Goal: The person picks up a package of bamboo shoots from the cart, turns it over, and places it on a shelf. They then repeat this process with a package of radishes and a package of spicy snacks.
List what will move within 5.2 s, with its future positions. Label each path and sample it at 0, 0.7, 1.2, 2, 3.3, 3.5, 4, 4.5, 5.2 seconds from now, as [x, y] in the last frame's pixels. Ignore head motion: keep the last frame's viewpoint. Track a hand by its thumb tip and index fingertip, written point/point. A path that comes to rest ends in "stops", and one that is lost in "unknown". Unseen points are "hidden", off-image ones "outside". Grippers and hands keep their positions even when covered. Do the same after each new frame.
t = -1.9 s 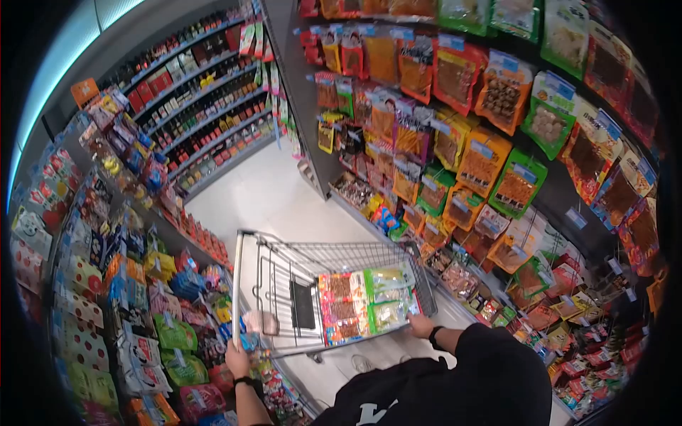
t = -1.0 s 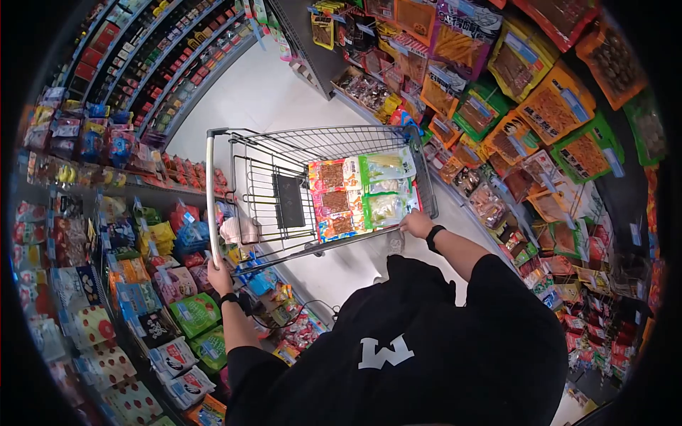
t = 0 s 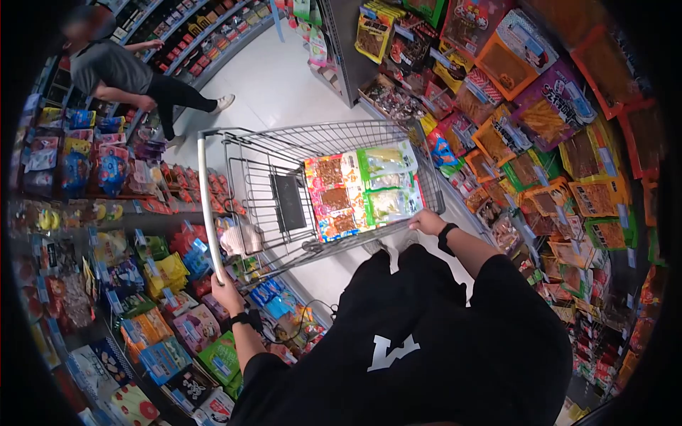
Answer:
white and green bamboo shoot package: [386, 161] [386, 161] [391, 167] [389, 173] [395, 183] [393, 196] [405, 177] [451, 150] [479, 147]
left hand: [221, 269]/[223, 273] [318, 203]/[318, 201] [372, 172]/[369, 171] [372, 176]/[363, 173] [386, 162]/[382, 158] [394, 168]/[388, 166] [397, 171]/[399, 164] [460, 178]/[461, 161] [515, 215]/[513, 179]
right hand: [411, 228]/[409, 223] [407, 206]/[405, 198] [408, 176]/[414, 170] [407, 179]/[413, 170] [403, 178]/[403, 177] [404, 177]/[401, 176] [425, 175]/[422, 169] [490, 187]/[490, 172] [536, 205]/[549, 189]

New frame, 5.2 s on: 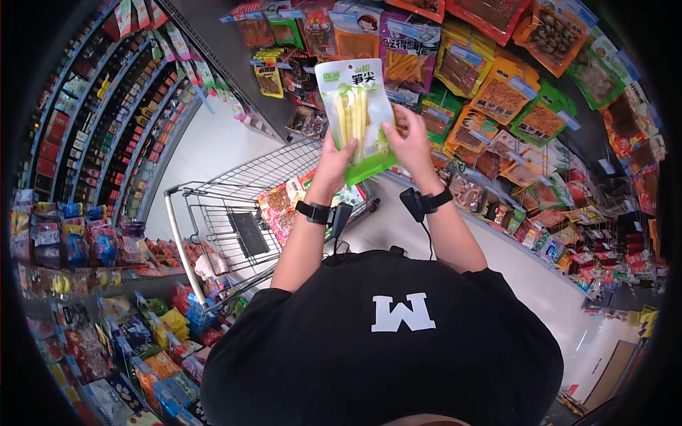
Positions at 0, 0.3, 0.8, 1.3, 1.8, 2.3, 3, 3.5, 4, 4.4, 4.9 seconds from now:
white and green bamboo shoot package: [357, 119] [383, 104] [373, 121] [371, 127] [366, 132] [375, 140] [423, 150] [447, 154] [459, 151] [491, 145] [474, 127]
left hand: [361, 141]/[350, 118] [362, 146]/[361, 115] [349, 136]/[349, 119] [349, 145]/[349, 127] [340, 146]/[342, 130] [346, 148]/[351, 137] [398, 155]/[403, 142] [427, 162]/[430, 149] [441, 164]/[444, 151] [488, 202]/[496, 184] [457, 148]/[456, 128]
right hand: [384, 125]/[398, 108] [390, 121]/[385, 116] [394, 130]/[392, 124] [395, 134]/[394, 122] [400, 137]/[392, 122] [407, 144]/[400, 131] [460, 150]/[447, 140] [483, 159]/[470, 147] [492, 164]/[483, 149] [500, 166]/[485, 150] [496, 154]/[487, 143]

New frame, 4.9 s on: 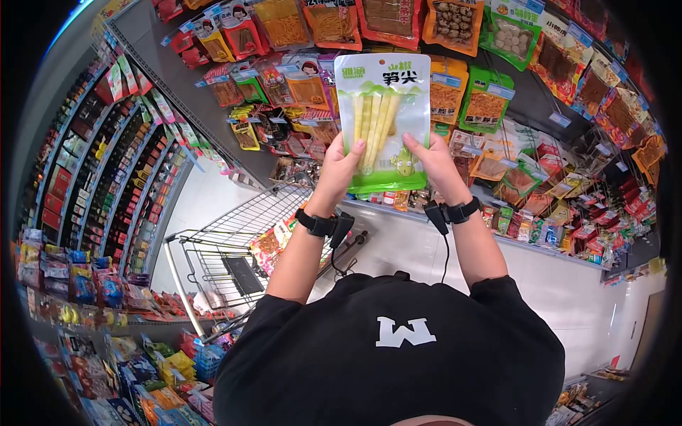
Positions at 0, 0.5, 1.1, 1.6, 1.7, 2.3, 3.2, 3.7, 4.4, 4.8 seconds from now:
white and green bamboo shoot package: [384, 122] [381, 65] outside outside outside outside outside outside hidden hidden
left hand: [364, 141]/[366, 127] [341, 80]/[349, 68] outside outside outside outside [315, 39]/[320, 41] [300, 272]/[300, 264] [305, 274]/[301, 264] [314, 317]/[316, 311]
right hand: [407, 137]/[402, 133] [401, 90]/[397, 85] outside outside outside outside [425, 39]/[425, 19] [432, 291]/[434, 293] [437, 234]/[436, 234] [419, 245]/[417, 246]

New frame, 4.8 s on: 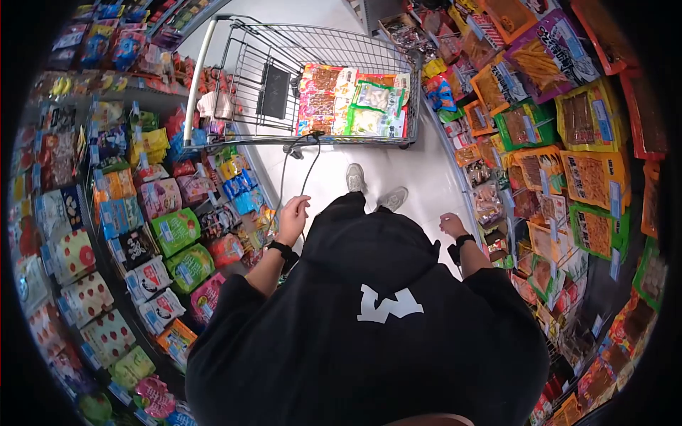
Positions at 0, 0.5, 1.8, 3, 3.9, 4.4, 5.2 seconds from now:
green-edged radish package: [378, 98] [378, 98] [375, 90] [371, 77] [354, 23] [387, 15] [448, 140]
left hand: [305, 203]/[311, 199] [309, 220]/[302, 212] [346, 98]/[347, 97] [351, 80]/[353, 81] [323, 25]/[333, 23] [365, 26]/[369, 16] [426, 125]/[435, 114]
right hand: [441, 220]/[439, 218] [443, 188]/[441, 186] [394, 106]/[399, 104] [395, 89]/[395, 91] [399, 30]/[403, 27] [455, 23]/[447, 15] [488, 140]/[504, 124]

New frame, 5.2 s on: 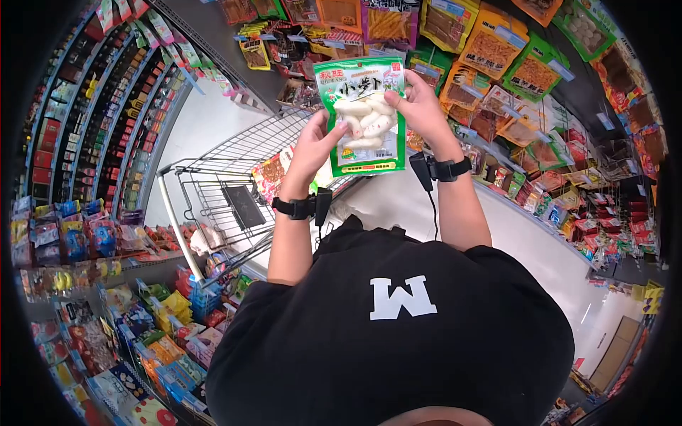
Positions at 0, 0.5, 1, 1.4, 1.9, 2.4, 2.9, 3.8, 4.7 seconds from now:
green-edged radish package: [363, 116] [364, 121] [391, 113] [402, 113] [418, 117] [415, 118] [421, 115] [455, 119] [493, 123]
left hand: [343, 121]/[345, 112] [341, 112]/[344, 106] [371, 127]/[376, 120] [377, 127]/[390, 124] [386, 124]/[406, 124] [383, 126]/[402, 123] [390, 124]/[406, 119] [430, 128]/[429, 115] [471, 119]/[473, 112]
right hand: [385, 93]/[386, 76] [384, 104]/[382, 100] [413, 100]/[408, 92] [427, 114]/[418, 110] [441, 119]/[432, 114] [438, 120]/[429, 117] [443, 120]/[435, 114] [471, 130]/[460, 114] [504, 131]/[503, 125]

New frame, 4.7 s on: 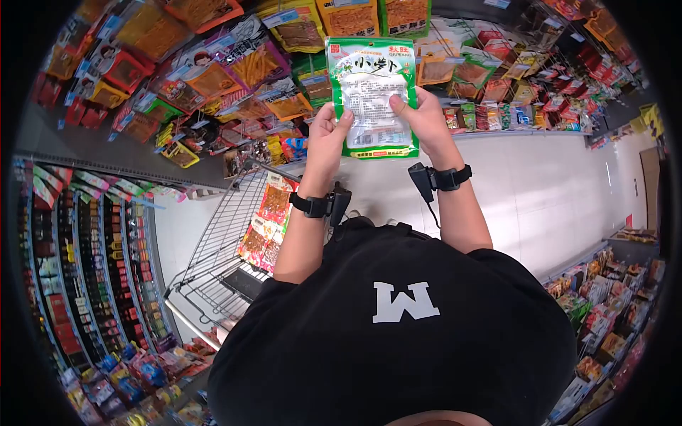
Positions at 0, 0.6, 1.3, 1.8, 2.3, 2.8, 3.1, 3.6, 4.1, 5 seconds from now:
green-edged radish package: [375, 98] [381, 81] [363, 80] [360, 88] stops
left hand: [350, 112]/[351, 103] [353, 84]/[366, 83] [335, 88]/[348, 88] [338, 98]/[346, 99] [325, 97]/[337, 101] [328, 98]/[340, 100] [329, 94]/[341, 95] [331, 96]/[339, 98] [333, 99]/[339, 106] [339, 101]/[340, 107]
right hand: [389, 98]/[389, 90] [397, 81]/[400, 77] [377, 81]/[380, 77] [374, 88]/[377, 84] [375, 87]/[377, 84] [379, 90]/[381, 87] stops

